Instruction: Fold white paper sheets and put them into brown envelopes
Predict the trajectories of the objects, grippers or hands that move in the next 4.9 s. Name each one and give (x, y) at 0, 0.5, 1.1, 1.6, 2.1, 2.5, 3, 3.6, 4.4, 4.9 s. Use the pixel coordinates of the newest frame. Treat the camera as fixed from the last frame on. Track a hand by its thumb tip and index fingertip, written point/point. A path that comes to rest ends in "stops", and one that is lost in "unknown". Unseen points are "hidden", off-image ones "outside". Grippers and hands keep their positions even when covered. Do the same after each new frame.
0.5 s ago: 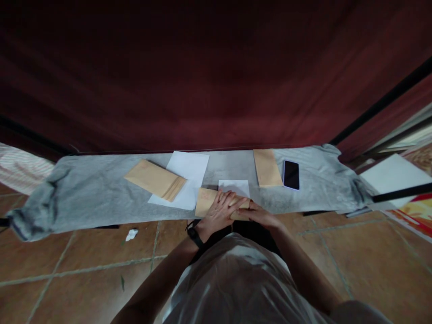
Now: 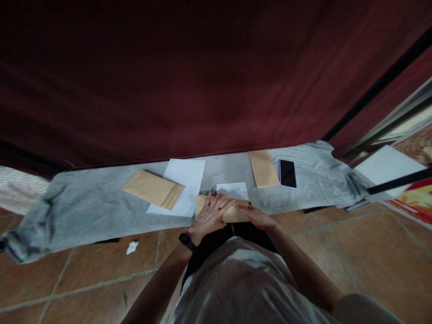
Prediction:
brown envelope: (223, 209) (222, 210) (202, 204) (201, 204) (201, 205) (200, 204) (200, 204) (210, 201) (216, 202) (217, 202)
folded white paper sheet: (232, 192) (232, 192) (233, 193) (233, 193) (237, 191) (240, 191) stops
left hand: (225, 224)/(234, 201) (225, 223)/(234, 201) (209, 213)/(209, 189) (208, 214)/(208, 190) (208, 215)/(207, 190) (208, 215)/(207, 189) (208, 214)/(208, 189) (217, 212)/(218, 188) (221, 213)/(226, 190) (221, 214)/(226, 189)

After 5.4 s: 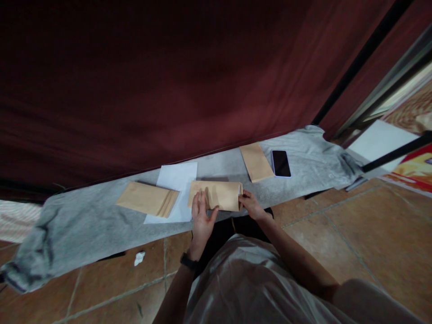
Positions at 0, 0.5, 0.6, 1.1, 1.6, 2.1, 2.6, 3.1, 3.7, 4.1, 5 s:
brown envelope: (215, 195) (212, 197) (213, 196) (213, 183) (215, 190) stops
left hand: (217, 208)/(205, 193) (227, 211)/(224, 210) (228, 209)/(225, 208) (225, 200)/(225, 200) (233, 197)/(231, 185) (233, 199)/(233, 187) (233, 197)/(234, 187) (224, 189)/(219, 179) (214, 187)/(206, 179) (227, 193)/(223, 182) (237, 197)/(236, 186)
right hand: (235, 196)/(234, 198) (233, 201)/(230, 199) (233, 201)/(231, 198) (234, 191)/(234, 190) (234, 192)/(234, 191) (241, 189)/(238, 183) (240, 197)/(234, 191) (240, 197)/(234, 191) (239, 197)/(234, 191) (239, 197)/(234, 191) (245, 193)/(241, 182)

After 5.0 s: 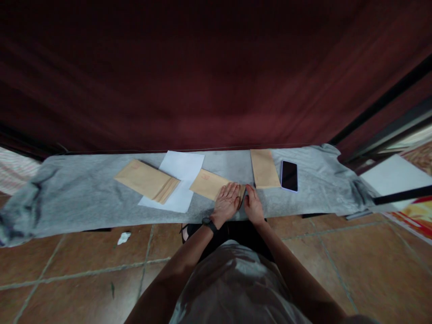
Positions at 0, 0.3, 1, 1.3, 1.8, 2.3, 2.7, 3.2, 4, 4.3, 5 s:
brown envelope: (216, 187) (216, 188) (218, 188) (218, 188) (217, 188) (216, 187) (221, 171) (226, 180) stops
left hand: (238, 199)/(240, 188) (239, 204)/(238, 192) (238, 200)/(237, 194) (238, 199)/(239, 194) (237, 203)/(239, 195) (233, 209)/(239, 200) (231, 206)/(238, 197) (239, 219)/(237, 201) (233, 225)/(229, 204) (228, 224)/(223, 204) (231, 180)/(228, 170)
right hand: (247, 198)/(245, 185) (246, 197)/(241, 189) (246, 197)/(241, 190) (246, 198)/(240, 190) (242, 195)/(242, 185) (242, 190)/(238, 186) (240, 184)/(244, 187) (240, 196)/(243, 192) (237, 214)/(235, 200) (239, 213)/(237, 199) (239, 211)/(237, 199)

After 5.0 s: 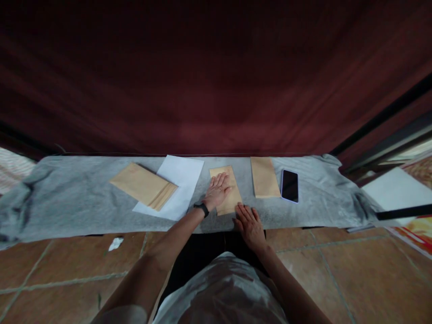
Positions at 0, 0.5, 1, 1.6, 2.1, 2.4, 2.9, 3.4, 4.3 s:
left hand: (230, 188)/(228, 177) (233, 184)/(234, 175) (236, 207)/(238, 197) (229, 228)/(229, 210) (224, 218)/(221, 204) (221, 207)/(220, 195) (233, 204)/(230, 197) (229, 208)/(225, 199) (230, 185)/(229, 175)
right hand: (237, 221)/(235, 208) (237, 221)/(235, 208) (238, 222)/(236, 209) (234, 223)/(232, 210) (238, 223)/(238, 209) (236, 218)/(235, 209) (242, 209)/(238, 204) (235, 211)/(232, 213) (233, 222)/(231, 209)

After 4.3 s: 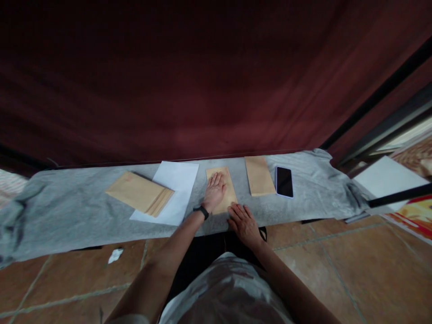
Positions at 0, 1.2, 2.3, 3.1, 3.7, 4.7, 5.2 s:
left hand: (226, 186)/(224, 176) (234, 218)/(234, 202) (224, 235)/(222, 214) (240, 202)/(240, 198) (254, 190)/(251, 190) (255, 192)/(251, 190) (252, 193)/(250, 191)
right hand: (231, 222)/(227, 209) (236, 221)/(229, 210) (229, 221)/(226, 209) (263, 205)/(258, 197) (265, 205)/(264, 197) (270, 198)/(272, 193) (258, 203)/(258, 193)

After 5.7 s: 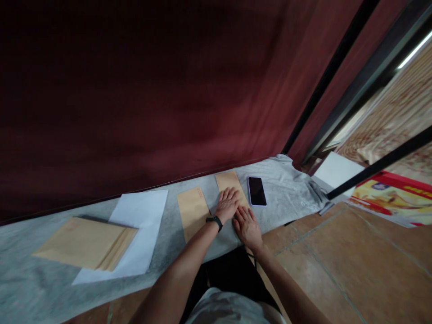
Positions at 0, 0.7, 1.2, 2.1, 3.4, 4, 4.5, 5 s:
left hand: (238, 202)/(242, 194) (237, 184)/(236, 177) (233, 224)/(232, 210) (199, 251)/(201, 235) (196, 251)/(195, 240) (194, 256)/(194, 241) (189, 249)/(189, 236) (193, 248)/(193, 241)
right hand: (235, 221)/(233, 209) (235, 220)/(232, 208) (235, 221)/(232, 209) (235, 224)/(232, 212) (214, 248)/(211, 231) (214, 233)/(213, 227) (208, 231)/(215, 229) (209, 238)/(214, 234)

